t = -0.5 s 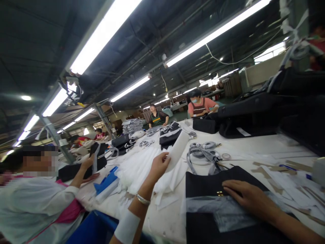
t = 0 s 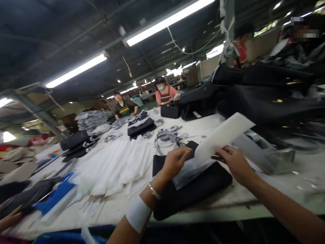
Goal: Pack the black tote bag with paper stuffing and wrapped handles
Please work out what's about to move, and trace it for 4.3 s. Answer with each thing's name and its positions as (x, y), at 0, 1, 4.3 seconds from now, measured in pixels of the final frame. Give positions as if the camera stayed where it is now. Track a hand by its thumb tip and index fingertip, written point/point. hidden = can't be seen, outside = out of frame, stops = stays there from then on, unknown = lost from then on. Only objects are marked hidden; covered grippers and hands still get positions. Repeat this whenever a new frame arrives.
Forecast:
white foam wrapping strip: (223, 138) (211, 130) hidden
left hand: (191, 153)/(193, 151) (191, 137)/(190, 135) unknown
right hand: (214, 147)/(213, 149) (207, 139)/(209, 137) (230, 176)/(224, 174)

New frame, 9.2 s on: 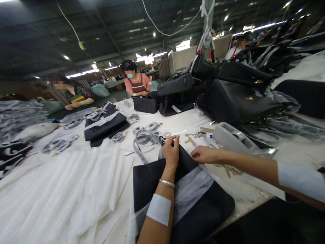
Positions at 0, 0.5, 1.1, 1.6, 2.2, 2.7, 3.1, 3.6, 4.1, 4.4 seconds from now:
black tote bag: (180, 195) (180, 195) (192, 206) (190, 206) (188, 206) (190, 214) (181, 211) (176, 206) (177, 208) (185, 214)
white foam wrapping strip: (193, 155) (198, 156) (221, 174) (222, 182) (224, 186) (228, 189) (213, 182) (207, 178) (210, 179) (224, 188)
left hand: (178, 137)/(178, 137) (185, 146)/(185, 145) (214, 160)/(213, 157) (218, 183)/(220, 173) (221, 184)/(222, 183) (232, 191)/(225, 189) (199, 156)/(200, 155) (188, 154)/(189, 153) (189, 153)/(191, 154) (233, 196)/(220, 184)
right hand: (192, 164)/(196, 166) (203, 160)/(197, 157) (234, 191)/(230, 190) (229, 189)/(220, 183) (230, 191)/(218, 181) (234, 201)/(228, 189) (234, 218)/(223, 198) (232, 213)/(222, 198) (231, 210)/(224, 201) (231, 210)/(223, 199)

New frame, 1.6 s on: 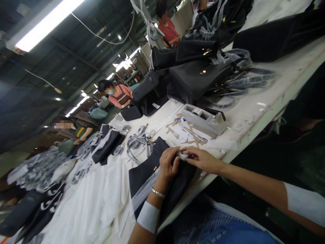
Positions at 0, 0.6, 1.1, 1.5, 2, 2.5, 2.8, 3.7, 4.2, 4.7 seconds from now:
black tote bag: (161, 182) (162, 182) (163, 187) (161, 187) (160, 185) (160, 186) (161, 188) (152, 192) stops
white foam wrapping strip: (183, 156) (187, 158) (189, 160) (183, 158) (179, 156) (181, 157) (188, 160) (172, 160) (169, 158) (169, 160)
left hand: (179, 158)/(181, 150) (183, 158)/(186, 156) (189, 160)/(188, 160) (170, 142)/(174, 140) (164, 143)/(167, 142) (165, 142)/(167, 142) (191, 163)/(186, 158) (181, 182)/(168, 163) (184, 184)/(166, 165) (185, 186)/(168, 165)
right hand: (186, 160)/(183, 157) (190, 160)/(185, 156) (194, 166)/(190, 159) (193, 178)/(190, 167) (193, 175)/(189, 167) (193, 173)/(191, 169) (193, 174)/(190, 167) (183, 162)/(179, 162) (173, 165)/(176, 166) (173, 165)/(174, 163)

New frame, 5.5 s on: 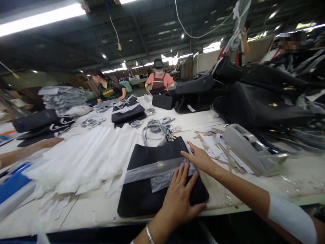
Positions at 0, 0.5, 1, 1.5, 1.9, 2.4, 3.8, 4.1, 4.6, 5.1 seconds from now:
black tote bag: (161, 178) (166, 181) (177, 191) (172, 176) (174, 185) (177, 190) (176, 194) (176, 195) (178, 192) (178, 191)
left hand: (202, 207)/(198, 171) (182, 197)/(185, 176) (174, 198)/(169, 175) (169, 150)/(168, 142) (169, 145)/(167, 146) (158, 131)/(161, 131) (168, 170)/(170, 166) (170, 173)/(172, 169) (169, 177)/(172, 173) (171, 173)/(173, 171)
right hand: (184, 151)/(187, 141) (188, 155)/(183, 152) (177, 163)/(176, 149) (177, 162)/(175, 155) (178, 161)/(176, 158) (180, 160)/(177, 158) (176, 188)/(165, 172) (179, 192)/(170, 178) (178, 200)/(171, 178) (188, 187)/(175, 184)

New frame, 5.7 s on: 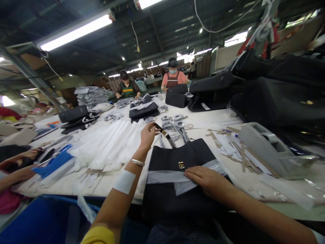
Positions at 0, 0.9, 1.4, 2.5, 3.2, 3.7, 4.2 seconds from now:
left hand: (158, 127)/(156, 123) (186, 131)/(187, 130) (182, 136)/(183, 130) (179, 147)/(183, 146) (175, 153)/(173, 147) (175, 148)/(175, 146) (174, 153)/(173, 150)
right hand: (200, 179)/(184, 175) (193, 147)/(187, 140) (184, 136)/(186, 131) (189, 131)/(190, 127) (179, 139)/(178, 140) (173, 143)/(178, 148) (173, 140)/(176, 143)

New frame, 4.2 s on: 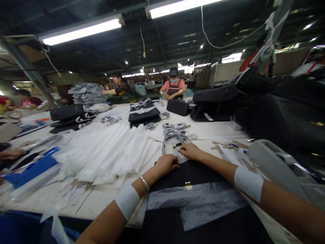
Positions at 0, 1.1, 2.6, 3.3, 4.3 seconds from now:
black tote bag: (196, 202) (200, 208) (201, 209) (199, 212) (196, 207)
left hand: (178, 167)/(177, 163) (188, 185)/(184, 178) (192, 216)/(197, 206) (192, 219)/(200, 207) (198, 231)/(199, 200)
right hand: (177, 151)/(180, 154) (184, 163)/(181, 159) (194, 193)/(187, 193) (201, 206)/(206, 210) (204, 222)/(189, 198)

